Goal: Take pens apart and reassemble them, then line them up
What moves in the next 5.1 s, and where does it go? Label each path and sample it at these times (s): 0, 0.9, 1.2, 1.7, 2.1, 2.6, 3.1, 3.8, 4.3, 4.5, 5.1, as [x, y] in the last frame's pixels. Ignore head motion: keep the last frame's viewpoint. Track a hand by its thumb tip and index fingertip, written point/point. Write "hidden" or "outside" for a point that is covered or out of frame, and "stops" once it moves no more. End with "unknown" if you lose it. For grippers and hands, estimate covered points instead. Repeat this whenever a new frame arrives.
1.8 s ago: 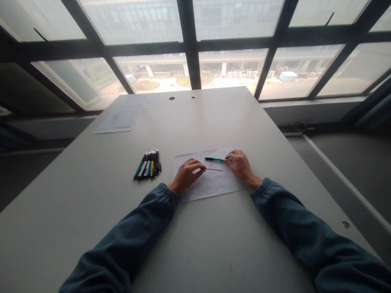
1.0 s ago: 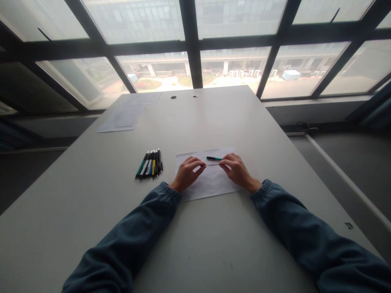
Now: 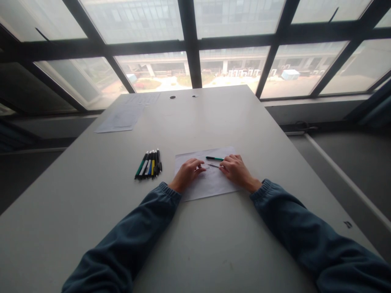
left hand: [206, 169]/[205, 166] [204, 167]/[202, 167] [198, 161]/[202, 159] [206, 169]/[205, 166] [206, 171]/[205, 169] [205, 169]/[205, 170] [201, 163]/[201, 162] [203, 164]/[204, 164] [205, 166]/[206, 163] [198, 161]/[201, 159] [203, 164]/[202, 164]
right hand: [220, 167]/[221, 168] [222, 162]/[223, 167] [224, 160]/[223, 164] [227, 159]/[223, 158] [222, 166]/[222, 167] [221, 169]/[222, 170] [224, 162]/[223, 165] [221, 165]/[221, 168] [219, 167]/[218, 170] [220, 164]/[220, 167] [222, 162]/[222, 164]

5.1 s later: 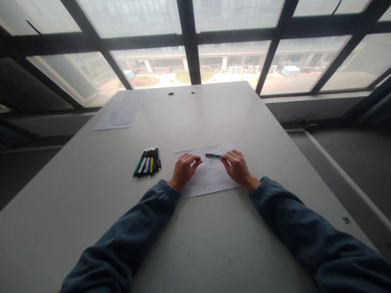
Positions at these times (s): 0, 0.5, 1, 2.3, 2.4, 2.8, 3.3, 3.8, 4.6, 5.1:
green pen with black grip: [216, 155] [216, 155] [216, 155] [216, 155] [216, 155] [218, 159] [229, 147] [224, 151] [215, 158] [214, 159]
thin ink refill: [216, 157] [212, 160] [211, 162] [209, 158] [207, 157] [205, 154] [201, 151] [206, 154] hidden hidden
left hand: [202, 162]/[201, 161] [203, 162]/[202, 161] [204, 164]/[203, 163] [201, 161]/[201, 162] [200, 160]/[200, 160] [198, 158]/[198, 159] [194, 156]/[195, 156] [198, 159]/[198, 159] [203, 162]/[203, 162] [204, 163]/[202, 161]
right hand: [222, 159]/[221, 161] [220, 161]/[219, 164] [219, 162]/[218, 165] [230, 152]/[225, 149] [227, 155]/[223, 151] [222, 159]/[223, 158] [233, 149]/[233, 150] [230, 152]/[228, 152] [223, 159]/[222, 159] [222, 159]/[222, 160]

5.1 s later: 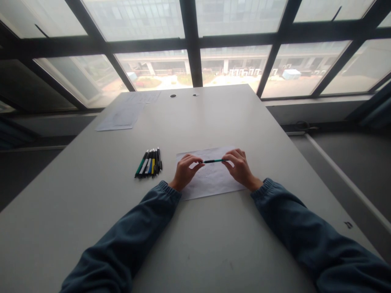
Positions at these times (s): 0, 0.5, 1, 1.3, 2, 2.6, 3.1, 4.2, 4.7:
right hand: [223, 161]/[223, 162] [223, 161]/[223, 163] [223, 161]/[223, 161] [225, 160]/[224, 161] [223, 161]/[222, 160] [222, 162]/[221, 162] [222, 163]/[221, 163] [221, 165]/[218, 169] [222, 162]/[218, 159]

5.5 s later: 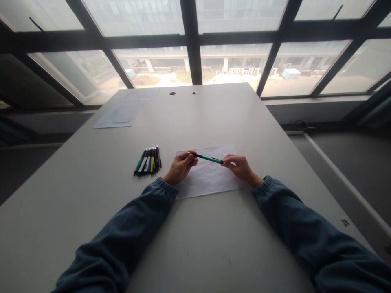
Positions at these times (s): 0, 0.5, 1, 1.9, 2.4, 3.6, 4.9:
left hand: [193, 155]/[195, 153] [196, 157]/[199, 154] [198, 159]/[201, 153] [195, 157]/[192, 170] [198, 160]/[200, 154] [199, 160]/[199, 155] [201, 161]/[200, 160]

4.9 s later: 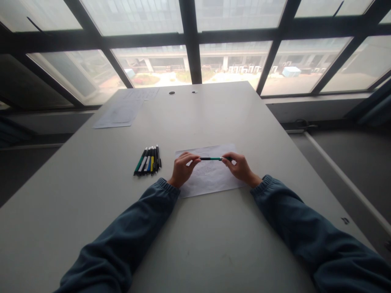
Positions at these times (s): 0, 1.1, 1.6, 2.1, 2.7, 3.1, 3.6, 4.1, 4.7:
green pen with black grip: [215, 159] [241, 163] [240, 153] [236, 165] [238, 168] [238, 168] [243, 165] [229, 184] [216, 176]
white scribbled paper sheet: [210, 170] [216, 174] [219, 180] [216, 180] stops
left hand: [201, 160]/[200, 160] [204, 182]/[205, 171] [206, 193]/[208, 176] [207, 194]/[209, 177] unknown
right hand: [222, 160]/[222, 159] [242, 143]/[237, 144] [253, 144]/[239, 149] [224, 165]/[225, 165] [223, 169]/[230, 173] [224, 169]/[231, 172] [227, 163]/[233, 167] [220, 183]/[222, 183] [234, 165]/[223, 172]

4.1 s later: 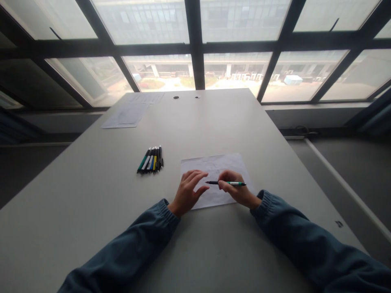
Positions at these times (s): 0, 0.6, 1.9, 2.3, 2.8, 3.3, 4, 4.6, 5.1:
green pen with black grip: [227, 183] [215, 175] [214, 177] [217, 171] [269, 139] [269, 133] stops
left hand: [208, 187]/[208, 175] [202, 181]/[202, 179] [198, 176]/[198, 174] [195, 174]/[193, 166] [197, 174]/[197, 164] [197, 174]/[197, 163] [197, 174]/[198, 164] [200, 180]/[205, 173] [170, 155]/[172, 153]
right hand: [219, 182]/[220, 183] [232, 165]/[222, 172] [228, 180]/[226, 180] [234, 175]/[231, 177] [277, 146]/[275, 148] [272, 140]/[271, 143] [273, 140]/[273, 142] [261, 146]/[260, 145] [244, 157]/[242, 157]

